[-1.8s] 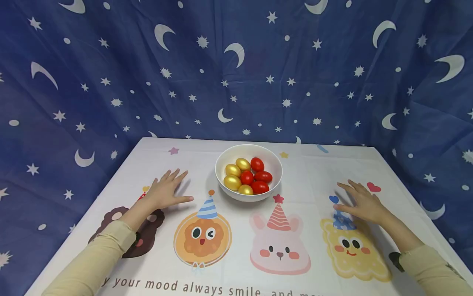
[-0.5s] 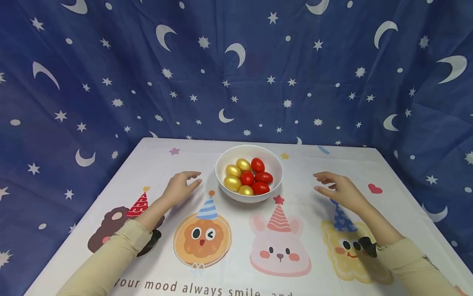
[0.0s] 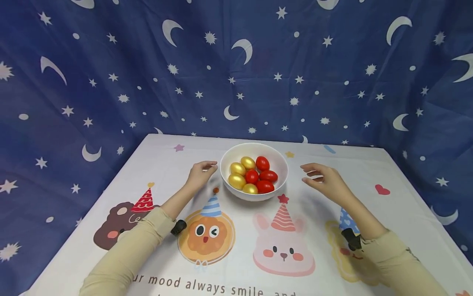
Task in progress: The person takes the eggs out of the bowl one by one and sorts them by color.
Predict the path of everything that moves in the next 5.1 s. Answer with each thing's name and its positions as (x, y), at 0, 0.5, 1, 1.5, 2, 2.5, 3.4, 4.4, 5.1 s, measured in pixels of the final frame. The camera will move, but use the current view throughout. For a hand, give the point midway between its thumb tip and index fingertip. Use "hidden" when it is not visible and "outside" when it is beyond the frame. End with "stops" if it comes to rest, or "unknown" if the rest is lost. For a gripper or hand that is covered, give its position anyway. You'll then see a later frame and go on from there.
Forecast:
red egg: (262, 164) (262, 164) (262, 164) (262, 164) (262, 164) (263, 166) (265, 161) (280, 159) (294, 158)
right hand: (301, 173) (277, 161) (265, 156) (258, 152) (257, 156) (258, 161) (259, 158) (276, 155) (291, 152)

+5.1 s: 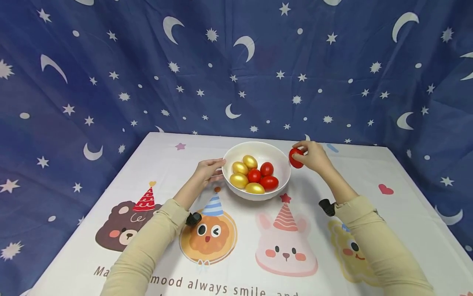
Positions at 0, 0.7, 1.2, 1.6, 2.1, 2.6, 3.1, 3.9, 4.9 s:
red egg: (296, 158) (300, 169) (299, 171) (298, 170) (299, 170) stops
right hand: (293, 152) (296, 162) (294, 166) (294, 166) (295, 165) (297, 159) (286, 151) (266, 162) (260, 170)

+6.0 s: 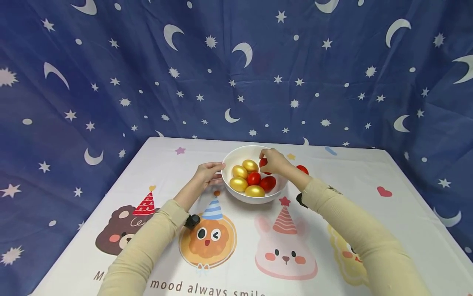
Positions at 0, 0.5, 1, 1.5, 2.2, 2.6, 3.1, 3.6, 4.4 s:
red egg: (265, 165) (267, 164) (276, 166) (291, 169) (311, 172) (319, 175) (317, 174) stops
right hand: (261, 164) (263, 165) (271, 167) (286, 168) (306, 172) (314, 173) stops

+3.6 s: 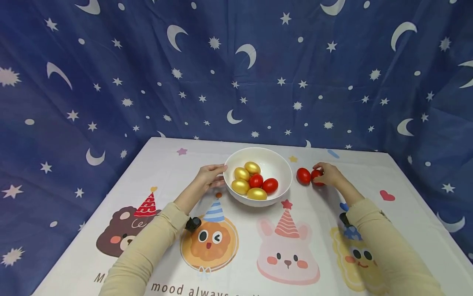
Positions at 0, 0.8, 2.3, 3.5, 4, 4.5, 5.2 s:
right hand: (313, 175) (313, 174) (292, 160) (256, 174) (254, 179) (253, 183) (254, 183)

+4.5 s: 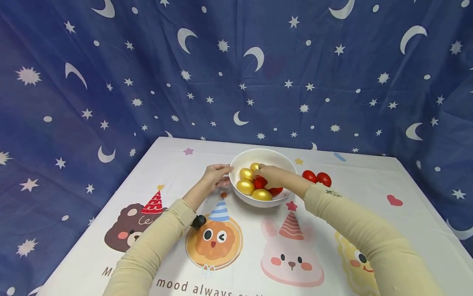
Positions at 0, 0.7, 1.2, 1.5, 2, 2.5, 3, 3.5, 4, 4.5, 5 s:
red egg: (260, 182) (261, 181) (261, 178) (265, 177) (268, 181) (272, 182) (279, 185) (285, 189) (299, 190) (316, 193) (336, 195)
right hand: (258, 184) (259, 184) (257, 181) (260, 180) (263, 182) (267, 185) (272, 188) (279, 190) (292, 190) (309, 193) (328, 194)

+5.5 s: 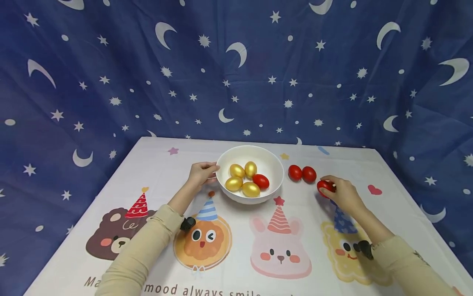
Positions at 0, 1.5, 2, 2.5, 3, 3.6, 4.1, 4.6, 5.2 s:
red egg: (326, 188) (323, 175) stops
right hand: (320, 184) (321, 169) (320, 168) (322, 166) (320, 157) (297, 150) (271, 152) (258, 166) (258, 176)

